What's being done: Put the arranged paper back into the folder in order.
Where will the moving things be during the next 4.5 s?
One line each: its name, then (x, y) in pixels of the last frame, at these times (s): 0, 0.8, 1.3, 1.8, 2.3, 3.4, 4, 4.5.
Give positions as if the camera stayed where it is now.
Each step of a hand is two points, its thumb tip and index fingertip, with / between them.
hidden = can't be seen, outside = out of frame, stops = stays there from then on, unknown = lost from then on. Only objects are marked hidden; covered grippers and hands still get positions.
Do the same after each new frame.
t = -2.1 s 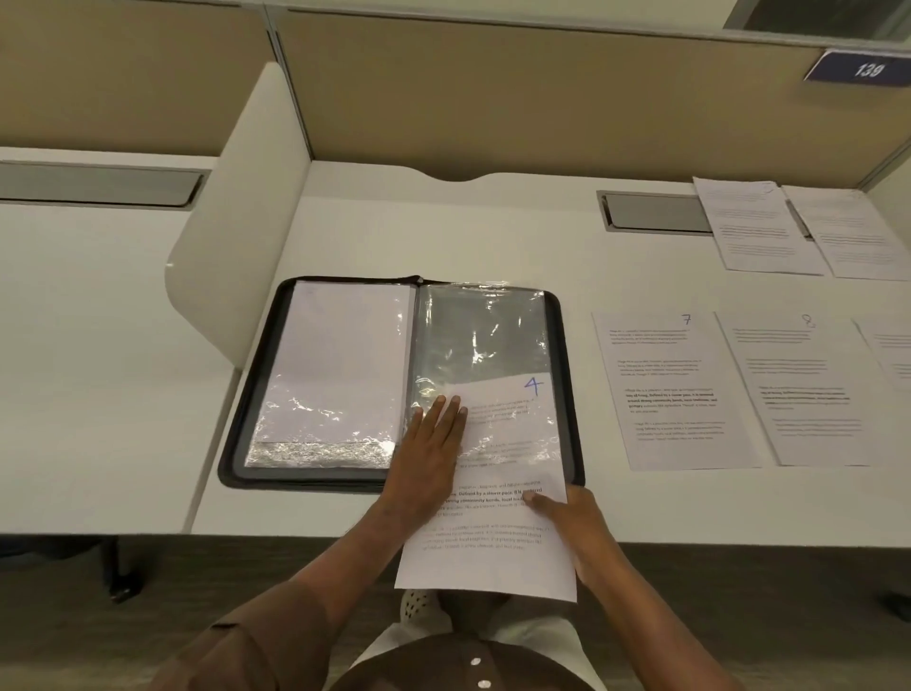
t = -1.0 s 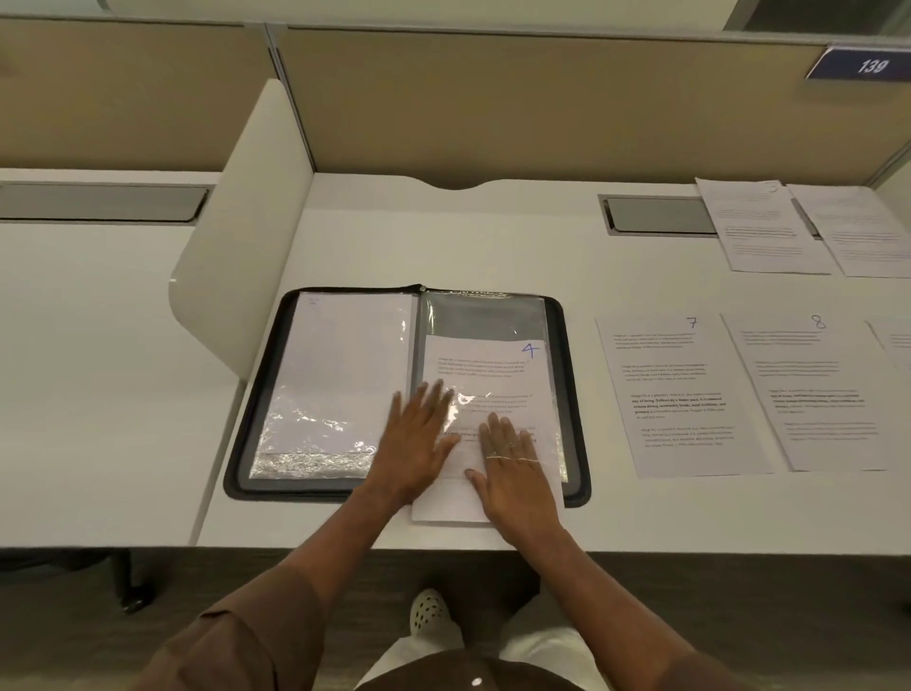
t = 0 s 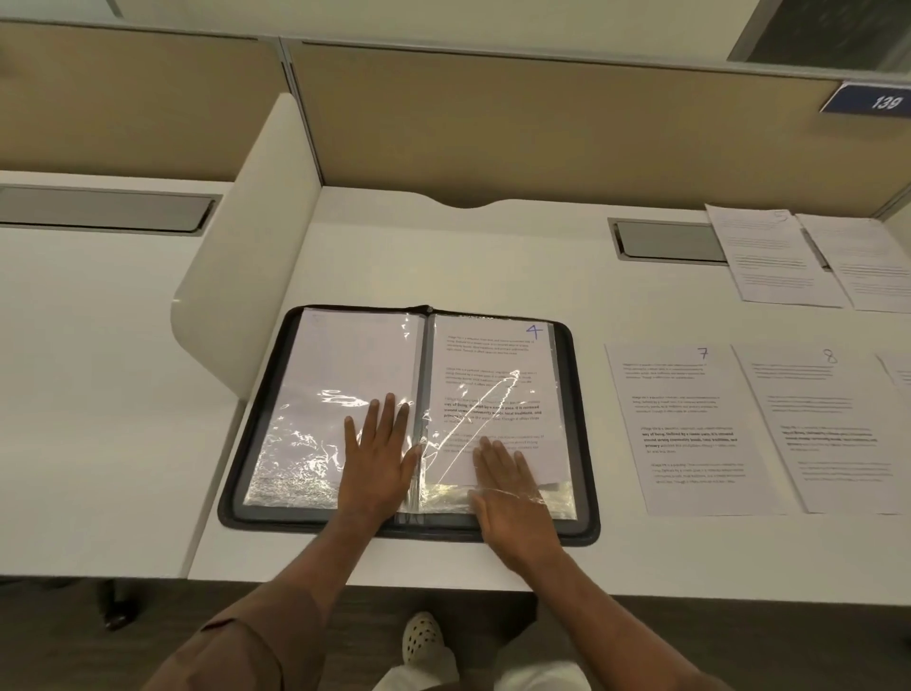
printed sheet numbered 4: (497, 399) (501, 398) (502, 396) (470, 373) (352, 395) (343, 388) stops
clear plastic folder sleeve: (497, 410) (491, 411) (486, 415) (460, 395) (348, 416) (339, 399) stops
left hand: (416, 444)/(400, 404) (558, 467)/(531, 428) (530, 443)/(528, 422) (482, 357)/(479, 379) (273, 369)/(269, 357) (521, 286)/(508, 243) (686, 277)/(670, 242) (740, 280)/(725, 257)
right hand: (476, 490)/(480, 451) (575, 490)/(561, 493) (572, 429)/(558, 420) (491, 399)/(479, 370) (369, 417)/(352, 385) (567, 283)/(591, 251) (729, 267)/(744, 251) (785, 280)/(819, 277)

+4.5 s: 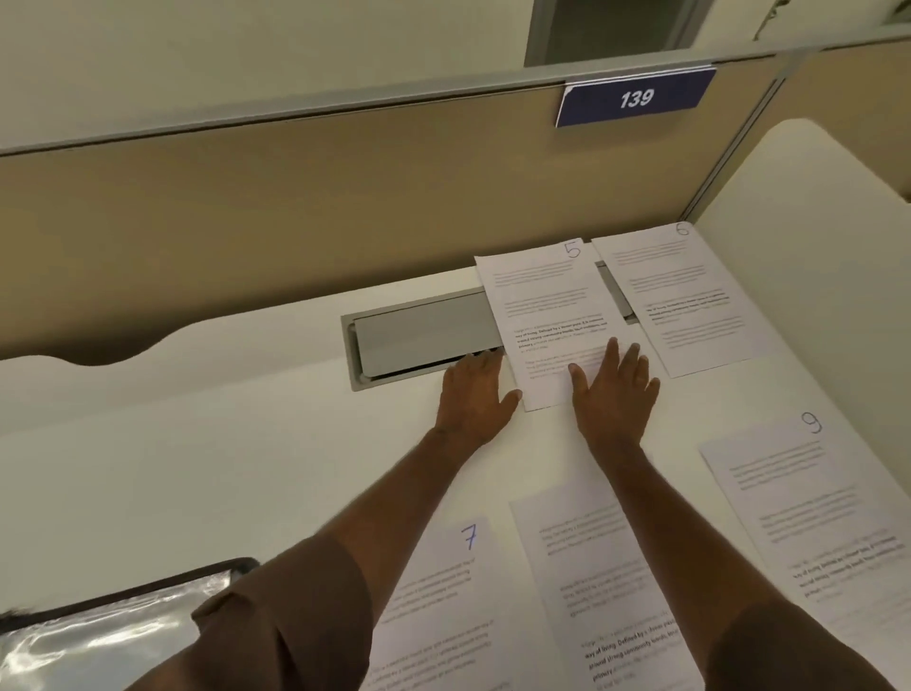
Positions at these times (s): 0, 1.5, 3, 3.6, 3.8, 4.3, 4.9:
printed sheet numbered 5: (558, 322) (425, 420) outside outside outside outside outside
clear plastic folder sleeve: (107, 641) (107, 641) (195, 688) (222, 659) (223, 659) (217, 667) (215, 662)
left hand: (515, 388)/(495, 350) (315, 499)/(318, 502) outside outside outside outside outside
right hand: (575, 368)/(618, 349) (511, 512)/(529, 481) outside outside outside outside outside

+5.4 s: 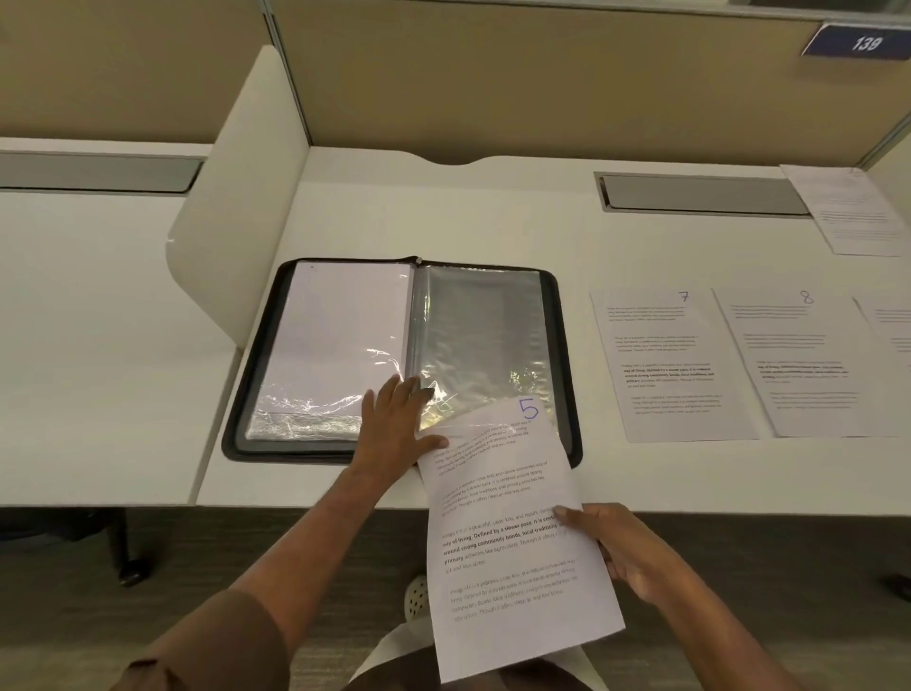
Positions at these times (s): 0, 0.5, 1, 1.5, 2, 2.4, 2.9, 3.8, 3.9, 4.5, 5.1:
printed sheet numbered 5: (512, 530) (520, 527) (510, 525) (487, 481) (478, 445) (482, 441) (490, 438) (478, 431) (478, 426) (483, 429) (476, 385)
left hand: (445, 445)/(428, 395) (433, 426)/(418, 380) (433, 421)/(419, 387) (428, 424)/(415, 384) (450, 424)/(442, 375) (462, 420)/(462, 393) (419, 373)/(402, 340) (398, 376)/(386, 343) stops
right hand: (552, 512)/(547, 518) (561, 506)/(559, 510) (549, 505)/(544, 511) (545, 475)/(536, 483) (535, 483)/(531, 487) (490, 513)/(485, 474) (462, 472)/(480, 425) (437, 425)/(461, 406) (415, 436)/(448, 407) (439, 419)/(442, 383) (461, 453)/(457, 415)

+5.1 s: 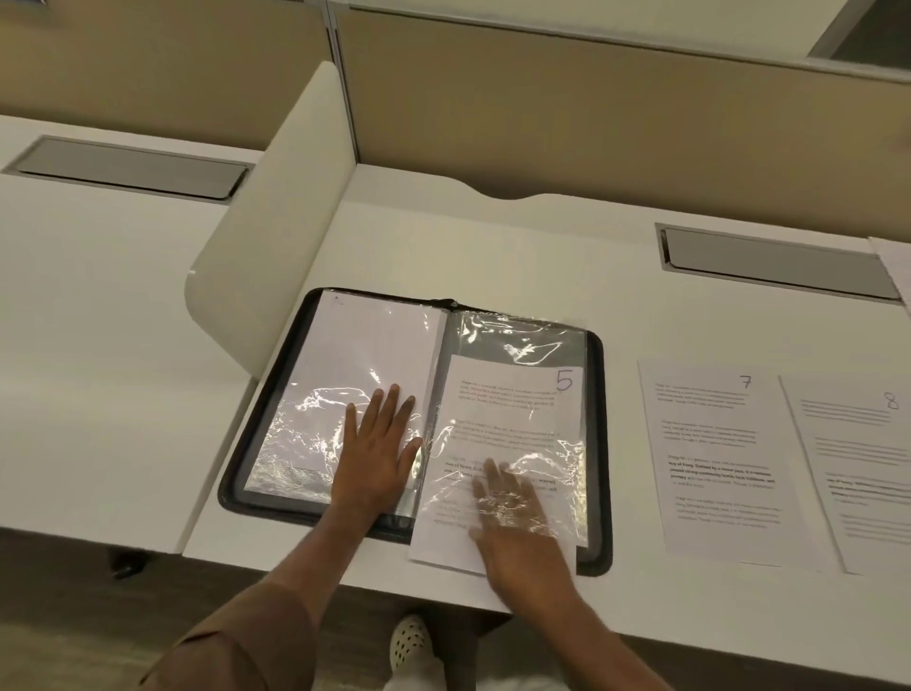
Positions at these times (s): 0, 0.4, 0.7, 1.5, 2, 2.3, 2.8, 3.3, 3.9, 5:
printed sheet numbered 5: (501, 463) (504, 406) (507, 398) (516, 404) (517, 400) (506, 405) (497, 402) (415, 362) (372, 379) (359, 379)
clear plastic folder sleeve: (510, 419) (507, 417) (508, 413) (515, 418) (516, 414) (504, 418) (494, 416) (411, 378) (368, 393) (354, 390)
left hand: (415, 437)/(407, 397) (416, 438)/(407, 398) (419, 436)/(408, 395) (472, 482)/(468, 441) (499, 494)/(478, 444) (545, 531)/(535, 465) (549, 461)/(530, 471) (357, 415)/(337, 445) (350, 443)/(329, 398) (428, 446)/(396, 398)
right hand: (475, 544)/(475, 494) (461, 496)/(481, 444) (459, 490)/(487, 450) (592, 486)/(578, 483) (579, 466)/(578, 479) (571, 475)/(571, 478) (574, 455)/(558, 452) (535, 449)/(529, 433) (487, 449)/(510, 410) (555, 439)/(574, 402)

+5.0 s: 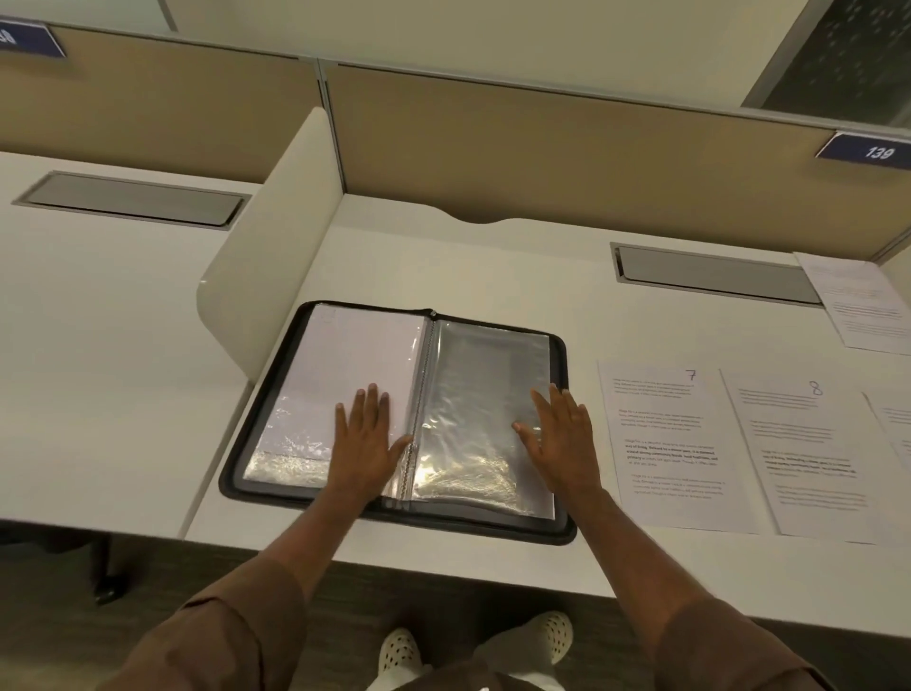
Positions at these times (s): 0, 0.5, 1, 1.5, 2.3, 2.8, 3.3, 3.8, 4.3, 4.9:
left hand: (409, 433)/(381, 394) (393, 439)/(370, 395) (488, 467)/(483, 420) (555, 424)/(539, 380) (662, 421)/(641, 377) (732, 378)/(704, 344) (830, 323)/(803, 297) (856, 314)/(830, 292) (845, 328)/(830, 299) (851, 317)/(838, 280)
right hand: (519, 420)/(537, 392) (487, 432)/(506, 402) (485, 433)/(504, 397) (573, 428)/(599, 402) (712, 435)/(744, 421) (746, 395)/(772, 383) (842, 340)/(871, 335) (888, 322)/outside (882, 326)/outside (898, 332)/outside

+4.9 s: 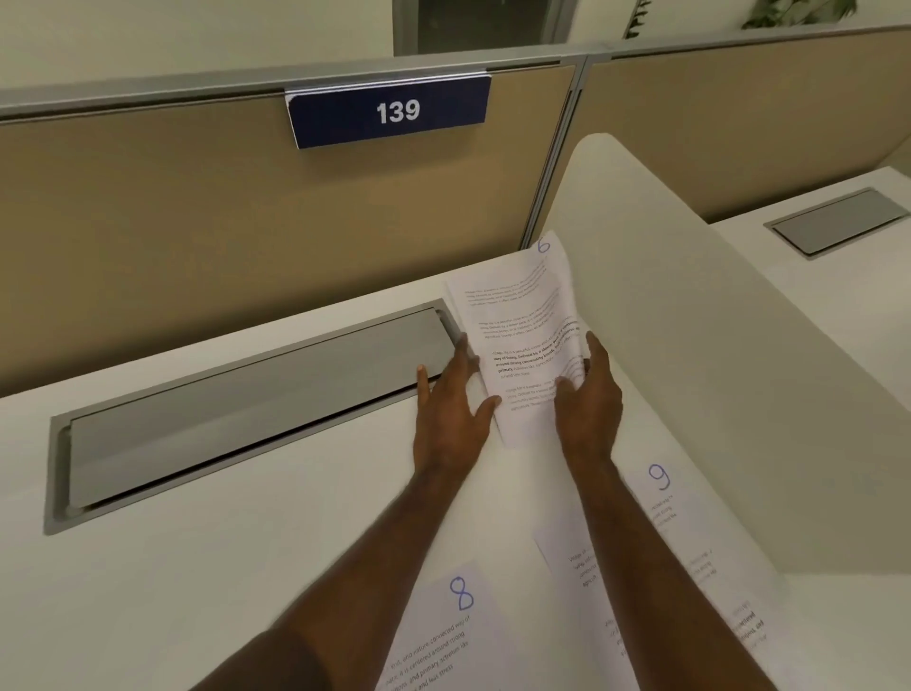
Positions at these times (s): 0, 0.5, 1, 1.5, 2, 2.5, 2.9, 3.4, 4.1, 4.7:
printed sheet numbered 6: (521, 339) (513, 378) (364, 480) outside outside hidden hidden hidden hidden hidden
left hand: (496, 390)/(457, 336) (439, 375)/(410, 358) (260, 513)/(269, 496) outside unknown
right hand: (564, 382)/(594, 338) (540, 437)/(579, 397) (487, 503)/(482, 482) outside outside unknown

